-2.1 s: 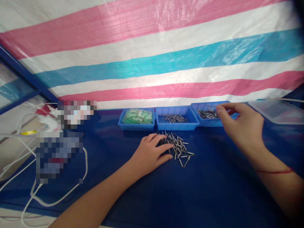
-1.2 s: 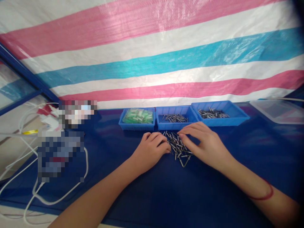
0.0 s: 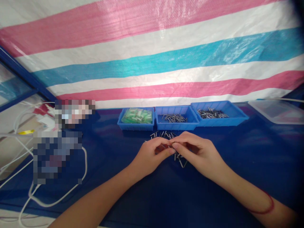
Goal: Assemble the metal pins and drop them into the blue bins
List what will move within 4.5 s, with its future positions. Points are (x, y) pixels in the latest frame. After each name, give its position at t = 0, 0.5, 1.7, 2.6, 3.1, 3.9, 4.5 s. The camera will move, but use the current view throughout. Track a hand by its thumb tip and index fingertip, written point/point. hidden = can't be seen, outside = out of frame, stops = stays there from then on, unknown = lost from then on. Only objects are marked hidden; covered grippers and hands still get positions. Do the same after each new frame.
metal pin: (171, 145) (188, 118) hidden hidden hidden hidden hidden
metal pin: hidden hidden (169, 141) (170, 145) (217, 103) hidden hidden
left hand: (175, 150)/(174, 149) (170, 148)/(170, 139) (166, 144)/(171, 138) (173, 148)/(168, 146) (166, 150)/(167, 142) (157, 144)/(159, 142) (160, 144)/(158, 144)
right hand: (175, 145)/(170, 144) (196, 123)/(193, 126) (174, 144)/(171, 142) (177, 146)/(174, 147) (225, 107)/(224, 111) (192, 126)/(189, 122) (179, 138)/(176, 138)

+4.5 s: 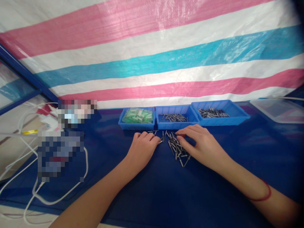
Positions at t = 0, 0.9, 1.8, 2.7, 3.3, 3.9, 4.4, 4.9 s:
metal pin: (160, 142) (167, 138) (166, 144) (220, 109) hidden hidden hidden hidden
metal pin: hidden hidden hidden hidden (168, 143) (172, 144) (167, 144) (207, 107)
left hand: (160, 143)/(159, 143) (162, 143)/(165, 140) (171, 147)/(168, 145) (164, 148)/(163, 148) (165, 140)/(166, 140) (174, 148)/(176, 148) (169, 146)/(166, 147) (166, 145)/(167, 141)
right hand: (180, 137)/(176, 137) (174, 143)/(171, 140) (176, 144)/(172, 145) (225, 108)/(219, 111) (171, 147)/(169, 150) (174, 143)/(174, 144) (173, 145)/(171, 147) (211, 110)/(207, 115)

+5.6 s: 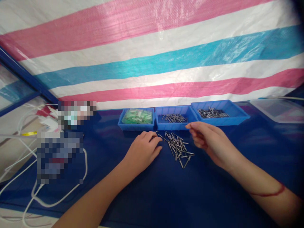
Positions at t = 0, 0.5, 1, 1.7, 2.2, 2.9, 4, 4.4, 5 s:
metal pin: hidden hidden (166, 141) (171, 146) (169, 147) (190, 115) hidden hidden hidden
left hand: (160, 148)/(161, 142) (154, 148)/(155, 147) (163, 146)/(165, 140) (173, 151)/(173, 146) (175, 153)/(171, 152) (169, 148)/(166, 140) (160, 152)/(160, 145) (158, 145)/(161, 142) (170, 148)/(171, 147)
right hand: (191, 124)/(187, 128) (173, 146)/(171, 151) (173, 147)/(169, 148) (175, 146)/(171, 147) (174, 148)/(169, 151) (195, 122)/(191, 126) (183, 151)/(179, 140) (179, 146)/(178, 141) (174, 143)/(174, 145)

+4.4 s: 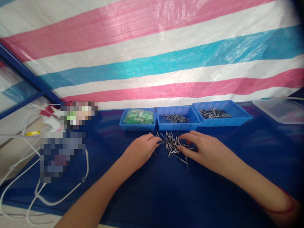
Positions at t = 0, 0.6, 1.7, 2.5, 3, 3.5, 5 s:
metal pin: hidden hidden hidden (151, 153) (173, 146) (170, 147) hidden
left hand: (159, 145)/(162, 142) (172, 148)/(173, 147) (172, 147)/(166, 143) (149, 152)/(150, 153) (177, 152)/(172, 151) (178, 153)/(174, 150) (170, 153)/(171, 150)
right hand: (180, 147)/(179, 141) (176, 143)/(175, 145) (177, 145)/(173, 148) (198, 121)/(194, 125) (175, 144)/(173, 147) (178, 145)/(175, 147) (191, 130)/(190, 132)

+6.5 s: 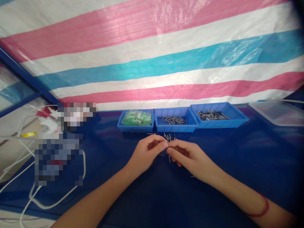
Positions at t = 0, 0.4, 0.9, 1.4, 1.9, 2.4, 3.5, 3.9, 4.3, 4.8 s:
metal pin: (168, 146) (168, 143) (172, 147) (232, 106) hidden hidden hidden hidden hidden hidden
metal pin: hidden hidden hidden hidden hidden (166, 147) (172, 147) (165, 146) (212, 106) hidden
left hand: (168, 144)/(167, 145) (166, 144)/(166, 141) (171, 150)/(171, 149) (173, 164)/(174, 161) (172, 160)/(171, 159) (163, 143)/(166, 146) (173, 152)/(173, 151) (169, 149)/(167, 147) (168, 149)/(170, 142) (173, 160)/(175, 156)
right hand: (167, 150)/(165, 152) (170, 146)/(170, 146) (176, 145)/(178, 147) (234, 108)/(232, 106) (208, 119)/(205, 119) (171, 150)/(167, 153) (173, 148)/(172, 148) (172, 149)/(171, 152) (211, 113)/(207, 115) (211, 115)/(208, 116)

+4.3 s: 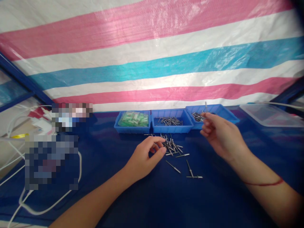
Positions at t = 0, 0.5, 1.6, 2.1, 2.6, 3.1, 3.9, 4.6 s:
metal pin: hidden hidden (168, 148) (167, 145) (167, 147) (162, 146) (226, 110) hidden
left hand: (165, 150)/(166, 143) (169, 161)/(171, 157) (165, 150)/(166, 152) (167, 150)/(168, 148) (170, 152)/(170, 151) (165, 147)/(163, 147) (166, 161)/(168, 156) (162, 158)/(159, 155)
right hand: (205, 114)/(201, 116) (205, 117)/(202, 118) (170, 145)/(169, 142) (170, 145)/(167, 145) (170, 147)/(167, 147) (171, 148)/(165, 146) (232, 111)/(235, 110) (194, 125)/(193, 126)

